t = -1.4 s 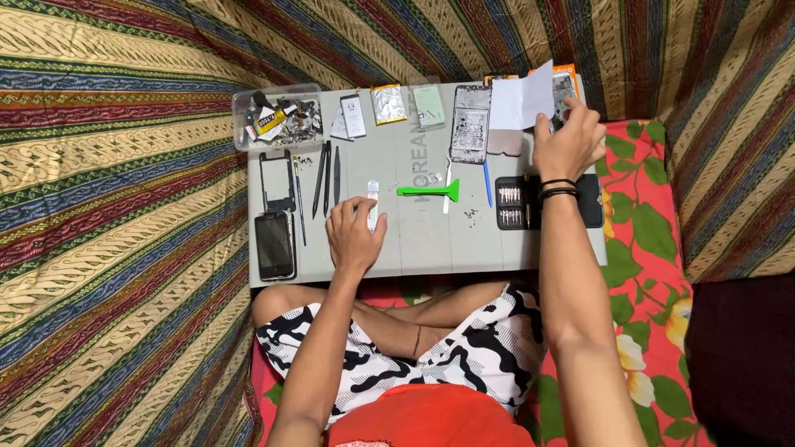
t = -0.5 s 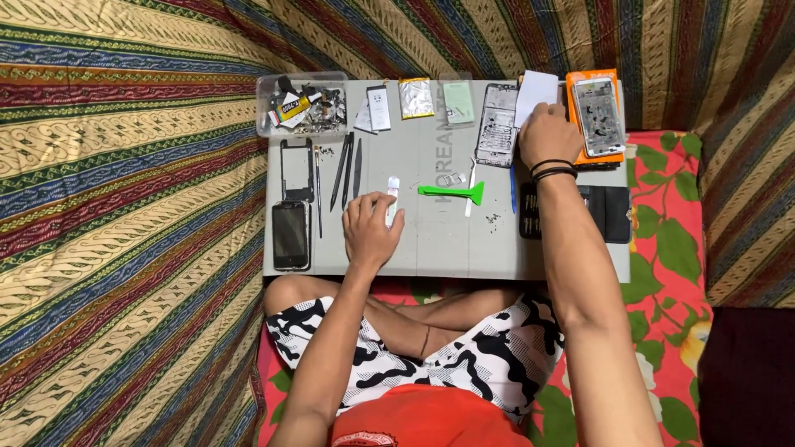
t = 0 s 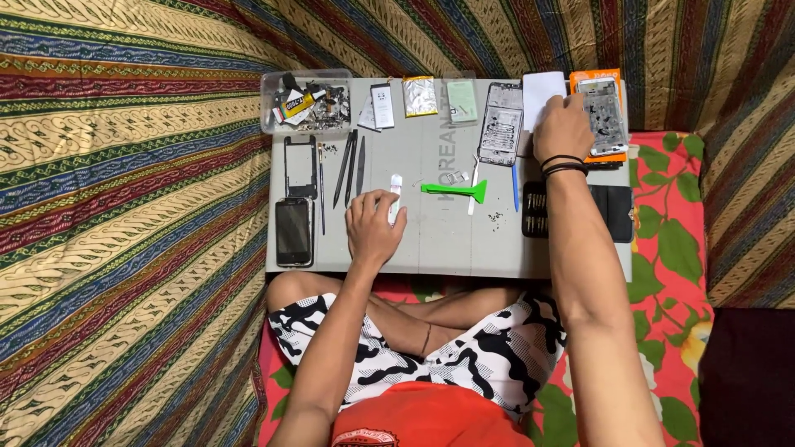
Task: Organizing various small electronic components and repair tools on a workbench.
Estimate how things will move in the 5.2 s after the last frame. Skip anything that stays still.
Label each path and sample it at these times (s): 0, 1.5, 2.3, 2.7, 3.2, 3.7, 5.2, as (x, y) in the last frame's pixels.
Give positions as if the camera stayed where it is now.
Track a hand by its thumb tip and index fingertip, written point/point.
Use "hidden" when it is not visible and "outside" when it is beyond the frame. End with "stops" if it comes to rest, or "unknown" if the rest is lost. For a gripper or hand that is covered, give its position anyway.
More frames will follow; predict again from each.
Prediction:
white sheet of paper: (542, 96) (448, 185) (437, 230) (436, 227) (438, 226) (439, 224) (430, 224)
left hand: (402, 210)/(396, 200) (453, 187)/(449, 185) (420, 217)/(430, 217) (435, 224)/(431, 216) (429, 220)/(434, 213) (435, 219)/(434, 212) (436, 229)/(438, 218)
right hand: (548, 114)/(555, 112) (463, 211)/(468, 217) (454, 219)/(444, 217) (444, 225)/(447, 209) (445, 211)/(437, 212) (447, 215)/(444, 213) (443, 221)/(443, 215)

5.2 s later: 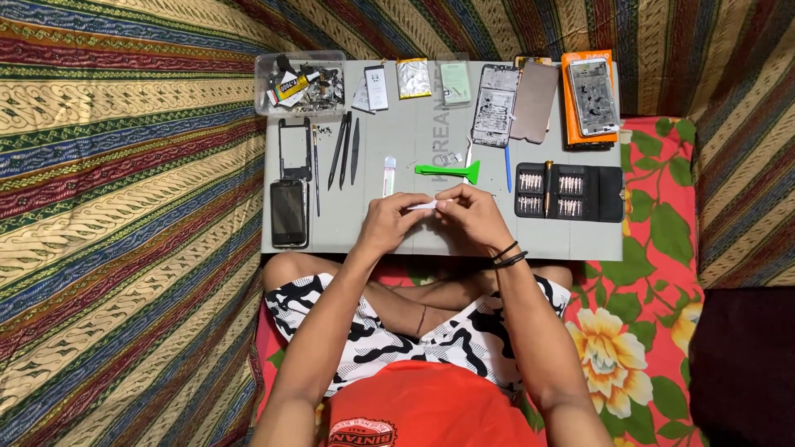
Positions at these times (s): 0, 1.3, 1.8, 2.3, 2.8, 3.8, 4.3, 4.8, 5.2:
white sheet of paper: (424, 205) hidden (303, 103) stops
green plastic scraper: (450, 171) (450, 171) (451, 170) (460, 186) (456, 194) (454, 178) (446, 185) (540, 181) (593, 171)
left hand: (429, 210)/(432, 199) (305, 95)/(293, 99) (379, 146)/(381, 143) (449, 163)/(454, 154) (456, 153)/(455, 152) (357, 119)/(354, 95) (434, 195)/(430, 184) (464, 202)/(453, 188) (401, 198)/(395, 188)
right hand: (436, 203)/(437, 197) (435, 201)/(437, 204) (476, 173)/(480, 165) (468, 189)/(469, 181) (465, 196)/(467, 189) (476, 189)/(477, 182) (456, 189)/(470, 180) (530, 172)/(567, 158) (584, 184)/(594, 171)

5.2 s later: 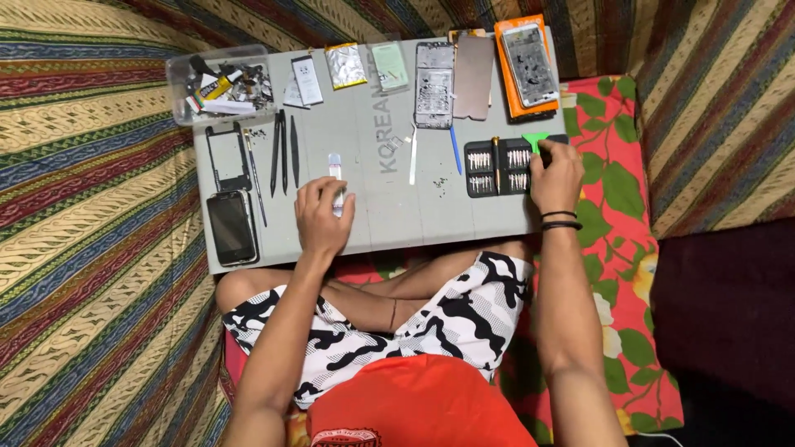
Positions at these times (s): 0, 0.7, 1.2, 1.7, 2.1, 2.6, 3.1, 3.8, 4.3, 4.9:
blue plastic spudger: (456, 149) (445, 139) (531, 154) (538, 165) stops
silver metal tweezers: (414, 155) (414, 155) (414, 155) (414, 155) (408, 143) (462, 155) (403, 172) (436, 171) (562, 157) (554, 153)
left hand: (352, 195)/(344, 186) (355, 197)/(347, 191) (361, 198)/(351, 193) (361, 197)/(351, 192) (358, 198)/(350, 191) (358, 197)/(351, 190) (401, 163)/(396, 155) (381, 161)/(383, 160) (425, 176)/(427, 174) (413, 180)/(403, 185)
right hand: (534, 156)/(542, 142) (457, 149)/(467, 154) (540, 179)/(547, 181) (530, 161)/(532, 149) (409, 157)/(419, 146) (461, 161)/(464, 147) (412, 182)/(407, 170) (438, 172)/(437, 164) (559, 169)/(564, 162) (554, 164)/(560, 160)

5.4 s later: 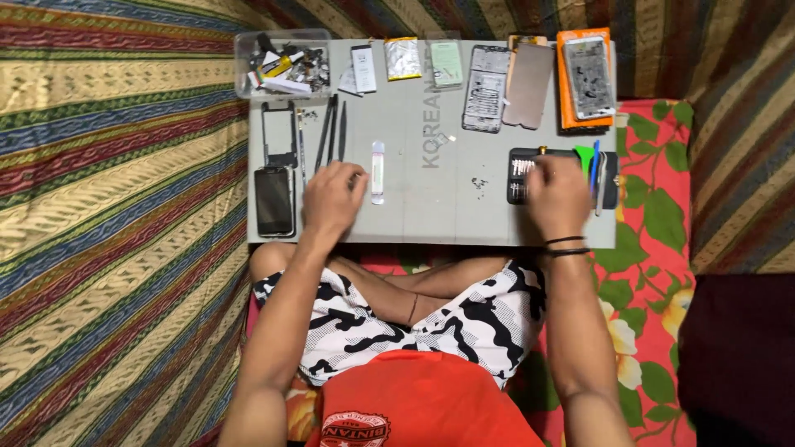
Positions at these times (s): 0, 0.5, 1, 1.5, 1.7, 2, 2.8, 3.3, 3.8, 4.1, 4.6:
bunch of black tweezers and pry tools: (333, 132) (342, 125) (354, 134) (356, 136) (374, 135) (393, 158) (406, 157) (615, 175) (612, 172) (610, 171) (605, 184)
left hand: (365, 178)/(362, 174) (338, 145)/(334, 130) (344, 152)/(341, 143) (345, 152)/(343, 147) (384, 155)/(386, 149) (399, 159)/(402, 153) (411, 163)/(418, 163) (368, 172)/(359, 157) (372, 177)/(366, 168) (371, 179)/(367, 167) (347, 167)/(336, 154)
right hand: (535, 169)/(539, 161) (408, 207)/(410, 200) (414, 201)/(416, 196) (414, 199)/(416, 194) (411, 191)/(411, 185) (406, 188)/(412, 178) (421, 185)/(417, 201) (617, 192)/(620, 203) (603, 190)/(624, 202) (615, 185)/(631, 191) (462, 200)/(464, 198)

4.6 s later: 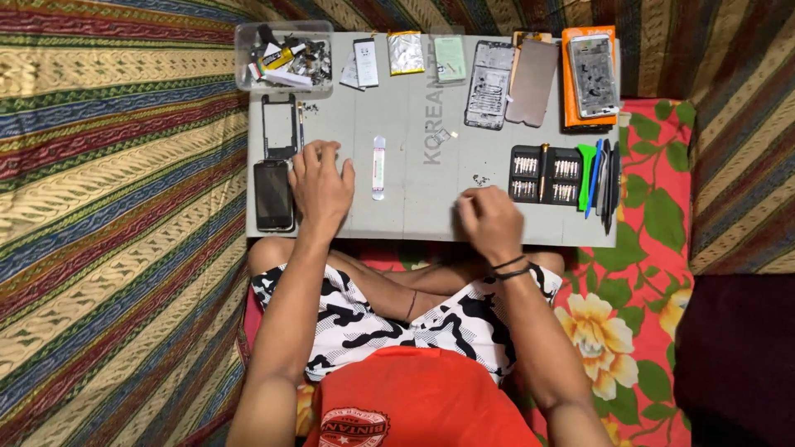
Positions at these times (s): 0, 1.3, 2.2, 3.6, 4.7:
thin dark-handled brush: (302, 137) (298, 119) (309, 157) stops
left hand: (347, 162)/(337, 149) (300, 148)/(299, 136) (373, 177)/(366, 162) (400, 200)/(404, 191) (389, 198)/(389, 196)
right hand: (463, 198)/(466, 196) (434, 201)/(438, 202) (449, 152)/(453, 143) (412, 198)/(412, 190) (595, 202)/(605, 197)

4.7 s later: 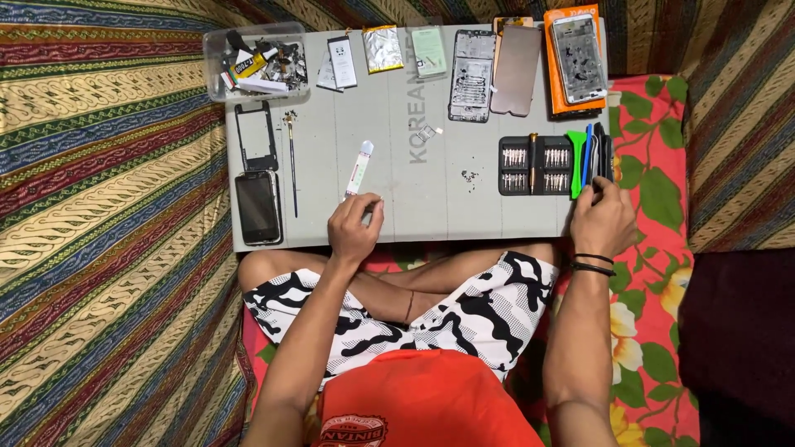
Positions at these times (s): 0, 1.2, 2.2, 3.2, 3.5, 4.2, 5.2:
silver metal tweezers: (595, 163) (597, 160) (649, 153) (441, 209) (442, 207) (445, 218) (609, 168)
left hand: (379, 202)/(379, 200) (382, 204)/(382, 202) (371, 203)/(376, 187) (404, 183)/(404, 178) (407, 186)/(405, 179) (432, 205)/(430, 196) (357, 192)/(350, 180)
right hand: (588, 189)/(597, 183) (582, 184)/(593, 183) (637, 178)/(646, 176) (444, 211)/(442, 205) (448, 209)/(445, 202) (448, 217)/(444, 216) (598, 189)/(607, 192)

